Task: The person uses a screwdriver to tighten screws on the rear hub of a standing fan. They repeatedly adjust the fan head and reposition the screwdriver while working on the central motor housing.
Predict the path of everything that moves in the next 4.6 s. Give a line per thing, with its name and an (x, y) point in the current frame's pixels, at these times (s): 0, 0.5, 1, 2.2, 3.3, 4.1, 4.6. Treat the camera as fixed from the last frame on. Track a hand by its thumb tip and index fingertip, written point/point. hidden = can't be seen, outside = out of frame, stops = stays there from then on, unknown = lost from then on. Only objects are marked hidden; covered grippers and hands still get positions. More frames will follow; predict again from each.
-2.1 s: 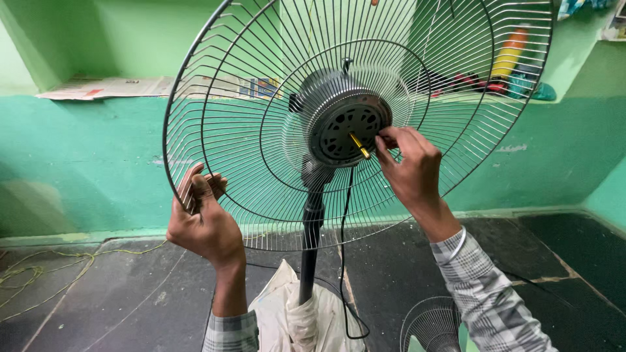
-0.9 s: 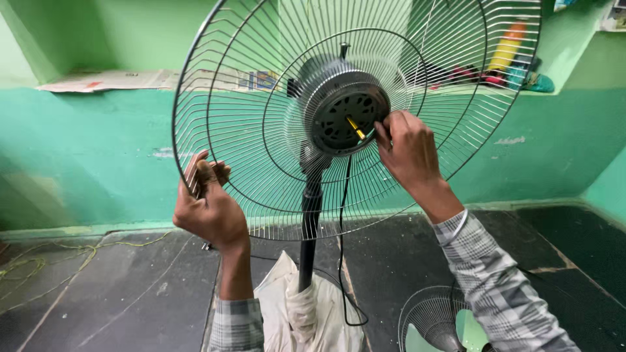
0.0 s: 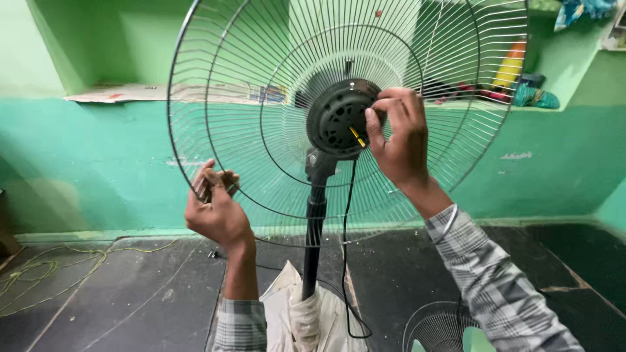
round wire rear fan grille: (348, 115) (349, 116) (349, 119) hidden (289, 201) (338, 113) (347, 110)
right hand: (369, 111)/(377, 112) (365, 97)/(375, 98) (364, 95)/(374, 96) outside outside (424, 232)/(426, 224) (466, 215)/(456, 203)

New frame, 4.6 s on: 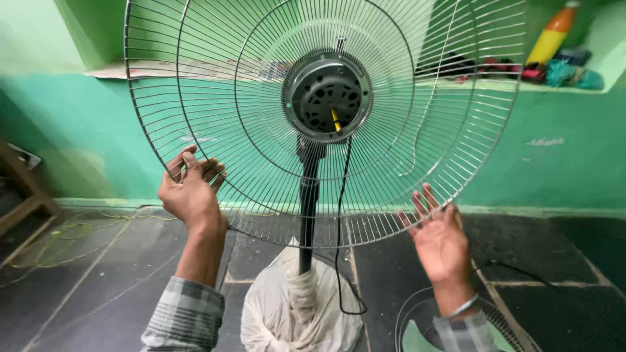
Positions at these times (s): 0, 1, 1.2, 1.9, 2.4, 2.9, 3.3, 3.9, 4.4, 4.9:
round wire rear fan grille: (329, 96) (327, 103) (322, 104) (295, 99) (306, 107) (306, 107) (310, 110) (302, 104) stops
small metal screw: hidden hidden hidden hidden hidden hidden (327, 61) (332, 78) (313, 72) (317, 72)
left hand: (185, 151)/(192, 150) (181, 142)/(188, 138) (174, 140)/(186, 137) (156, 154)/(190, 144) (177, 155)/(186, 144) (166, 149)/(173, 136) (168, 151)/(168, 133) (156, 138)/(153, 117) stops
right hand: (451, 210)/(443, 196) (328, 28)/(337, 28) (332, 24)/(337, 26) (305, 16)/(313, 18) (306, 22)/(313, 23) (321, 31)/(332, 29) (326, 61)/(332, 56) (333, 80)/(338, 70) (317, 78)/(316, 65) (320, 77)/(322, 69)

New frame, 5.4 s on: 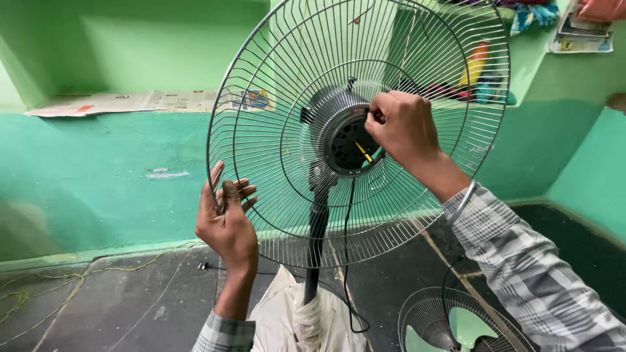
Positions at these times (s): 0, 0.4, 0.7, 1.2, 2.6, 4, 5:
right hand: (369, 114)/(376, 114) (364, 114)/(364, 107) (369, 117)/(368, 108) (366, 115)/(370, 110) (363, 110)/(376, 111) (362, 121)/(375, 117) (362, 121)/(379, 114)

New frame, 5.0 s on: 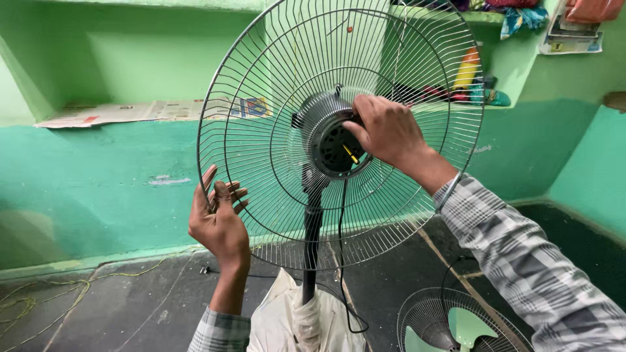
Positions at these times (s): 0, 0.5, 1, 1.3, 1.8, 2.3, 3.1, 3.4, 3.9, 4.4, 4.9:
round wire rear fan grille: (343, 144) (344, 144) (339, 140) (340, 143) (337, 140) (337, 137) (331, 139) (341, 137) (367, 146) (326, 241) (326, 241)
left hand: (219, 181)/(212, 166) (221, 182)/(214, 167) (220, 182)/(212, 167) (220, 182)/(212, 167) (219, 175)/(212, 161) (225, 182)/(218, 167) (284, 244)/(269, 243) (349, 278)/(353, 258) (374, 283)/(370, 282) outside outside
right hand: (347, 123)/(363, 116) (348, 120)/(360, 113) (346, 114)/(366, 125) (350, 120)/(362, 116) (348, 116)/(364, 121) (343, 153)/(359, 157) (348, 160)/(361, 167) (350, 154)/(363, 162) (350, 153)/(357, 161) (339, 221)/(349, 225) outside

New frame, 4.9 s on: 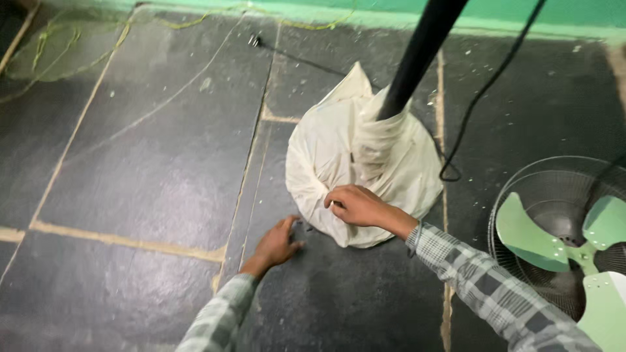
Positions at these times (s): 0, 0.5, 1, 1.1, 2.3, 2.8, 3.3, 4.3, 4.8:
left hand: (301, 241)/(297, 220) (298, 228)/(294, 221) (294, 198)/(291, 194) (296, 179)/(291, 173) unknown
right hand: (332, 207)/(329, 205) (318, 218)/(318, 212) (313, 211)/(312, 206) (306, 196)/(305, 195) unknown

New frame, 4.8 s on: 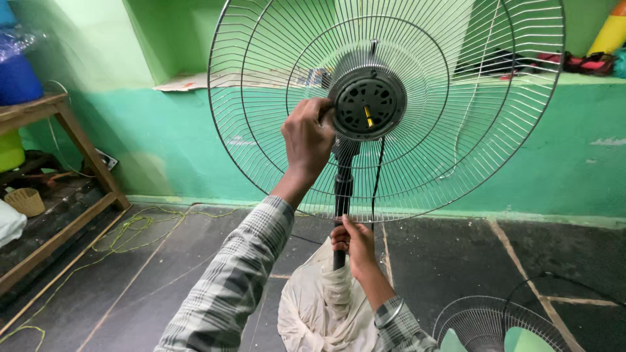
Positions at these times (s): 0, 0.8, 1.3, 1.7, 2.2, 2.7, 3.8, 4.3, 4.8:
small metal screw: hidden hidden hidden hidden hidden (387, 167) (401, 114) stops
left hand: (331, 109)/(329, 104) (328, 118)/(332, 111) (332, 117)/(334, 114) (332, 124)/(335, 122) (335, 114)/(335, 105) (387, 170)/(382, 155) (277, 174)/(283, 175) stops
right hand: (347, 217)/(339, 222) (358, 215)/(347, 218) (403, 201)/(403, 204) (412, 201)/(411, 202) (386, 225)/(383, 229) (386, 177)/(389, 156) (401, 114)/(407, 109) stops

